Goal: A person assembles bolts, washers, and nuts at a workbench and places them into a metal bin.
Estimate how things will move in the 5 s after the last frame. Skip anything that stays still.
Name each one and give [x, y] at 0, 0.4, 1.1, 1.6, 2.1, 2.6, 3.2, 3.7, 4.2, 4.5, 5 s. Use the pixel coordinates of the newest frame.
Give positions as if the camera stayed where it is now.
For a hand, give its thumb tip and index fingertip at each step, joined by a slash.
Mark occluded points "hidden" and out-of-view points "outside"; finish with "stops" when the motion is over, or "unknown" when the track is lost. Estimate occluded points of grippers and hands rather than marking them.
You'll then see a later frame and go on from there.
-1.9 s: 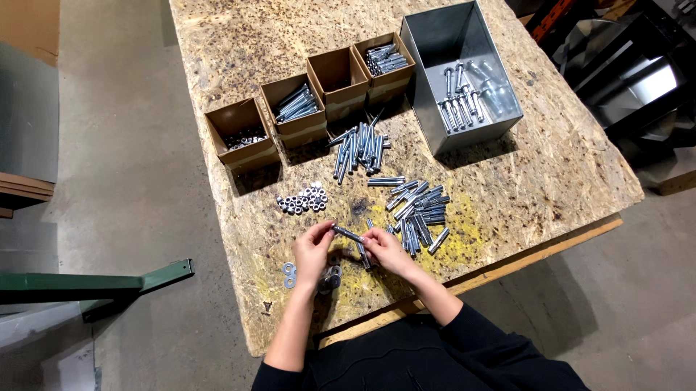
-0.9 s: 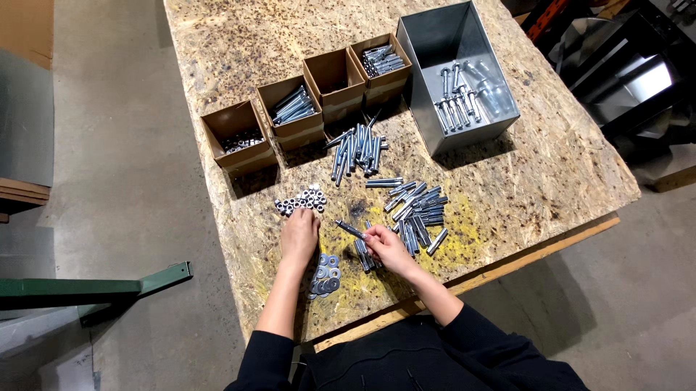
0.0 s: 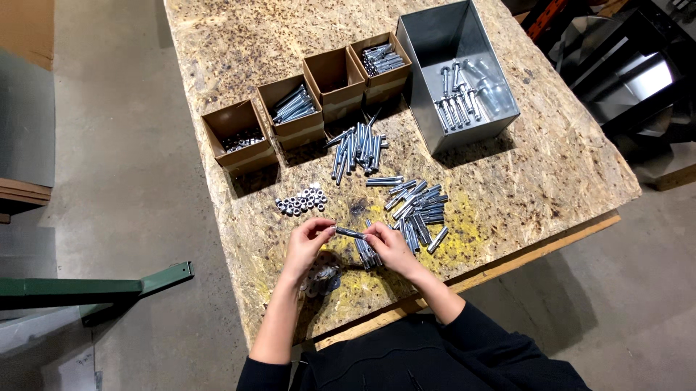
steel bolt with sleeve and washer: [350, 232] [348, 235] [348, 237] [347, 237] [356, 236] [448, 95] [436, 89] [430, 80] stops
left hand: [334, 232]/[333, 226] [330, 225]/[330, 219] [331, 231]/[332, 227] [333, 230]/[332, 235] [342, 219]/[341, 231] [321, 203]/[329, 208] [321, 195]/[325, 200] [318, 207]/[312, 211] [346, 213]/[347, 210] [369, 196]/[371, 188] [375, 188]/[373, 181]
right hand: [365, 240]/[362, 239] [362, 239]/[360, 242] [362, 239]/[359, 242] [361, 239]/[358, 242] [367, 239]/[363, 241] [448, 92]/[449, 97] [436, 87]/[439, 85] [428, 71]/[435, 65] [409, 146]/[408, 137] [409, 205]/[406, 196] [418, 230]/[417, 221]

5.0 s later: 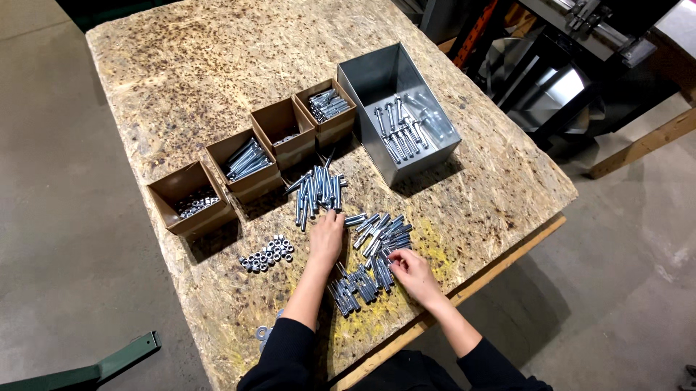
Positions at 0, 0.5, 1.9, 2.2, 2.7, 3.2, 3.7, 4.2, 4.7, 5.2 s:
steel bolt: [353, 223] [340, 230] [362, 281] [357, 282] [333, 291] [321, 287] [332, 276] [327, 289] [332, 283] [341, 278]
metal sleeve: hidden [337, 299] [328, 293] [315, 290] [307, 296] [297, 293] [293, 289] [304, 295] [334, 279] [343, 274]
left hand: [342, 231]/[339, 224] [331, 235]/[326, 233] [348, 313]/[320, 281] [311, 299]/[313, 282] [312, 305]/[312, 293] [296, 298]/[301, 292] [290, 295]/[297, 290] [313, 303]/[314, 291] [303, 306]/[296, 291] [302, 314]/[290, 312]
right hand: [391, 268]/[388, 260] [391, 264]/[394, 254] [380, 287]/[372, 281] [375, 287]/[366, 282] [354, 289]/[344, 285] [342, 283]/[331, 280] [351, 275]/[342, 273] [344, 283]/[334, 281] [343, 281]/[338, 282] [356, 273]/[350, 279]

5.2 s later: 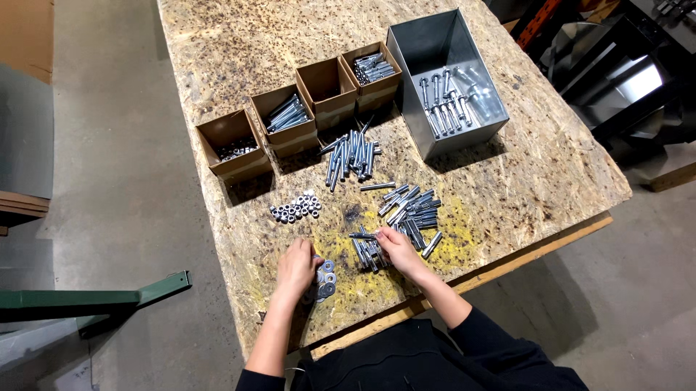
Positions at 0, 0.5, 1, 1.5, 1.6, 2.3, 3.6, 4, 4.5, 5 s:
metal sleeve: [367, 236] [354, 233] [361, 228] [361, 228] [361, 228] [357, 231] [352, 234] [356, 234] [359, 239] [361, 244]
flat washer: [318, 262] [336, 231] [348, 224] [348, 226] [348, 226] [343, 231] hidden hidden hidden hidden
small hex nut: hidden hidden hidden [314, 212] [313, 212] [339, 231] [334, 233] [340, 234] [345, 237] [342, 244]
left hand: [322, 264]/[311, 260] [334, 234]/[333, 221] [319, 220]/[319, 209] [321, 227]/[315, 222] [321, 229]/[314, 224] [340, 237]/[338, 230] [335, 232]/[335, 238] [341, 237]/[340, 231] [343, 240]/[347, 238] [346, 245]/[348, 242]

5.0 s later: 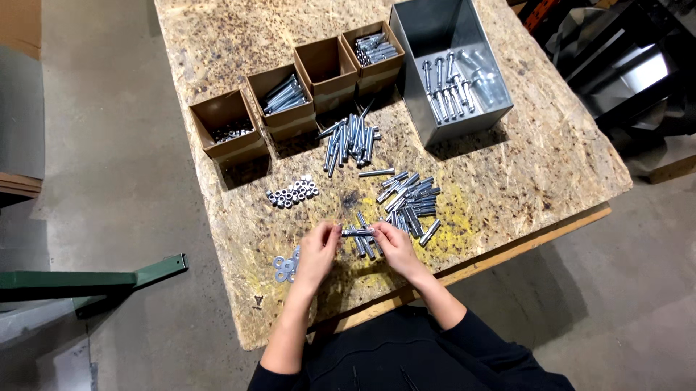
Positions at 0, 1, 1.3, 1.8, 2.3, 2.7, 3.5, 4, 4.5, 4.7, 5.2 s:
steel bolt: [357, 232] [368, 222] [406, 132] [439, 61] [433, 67] [427, 74] stops
metal sleeve: [358, 232] [369, 222] [407, 133] hidden hidden hidden hidden hidden hidden hidden hidden
small hex nut: [338, 232] [355, 214] [400, 121] hidden hidden hidden hidden hidden hidden hidden hidden
steel bolt: [376, 173] [376, 173] [376, 173] [376, 173] [376, 173] [376, 173] [371, 175] [386, 184] [386, 218] [391, 214] [365, 229]
metal sleeve: hidden hidden hidden hidden [354, 240] [354, 240] [354, 240] [354, 240] [339, 229] [334, 218] [333, 233]
left hand: [343, 233]/[344, 231] [354, 214]/[354, 221] [335, 181]/[341, 176] [302, 206]/[310, 209] [299, 212]/[306, 217] [309, 215]/[313, 216] [355, 230]/[359, 214] [363, 256]/[346, 224] [345, 239]/[342, 221] [337, 225]/[337, 211] [348, 237]/[343, 225]
right hand: [374, 232]/[367, 235] [379, 226]/[377, 230] [413, 150]/[407, 157] [429, 68]/[441, 74] [433, 72]/[440, 74] [442, 52]/[443, 50] [375, 178]/[379, 173] [390, 193]/[390, 187] [396, 227]/[390, 218] [398, 226]/[393, 214] [378, 235]/[369, 226]

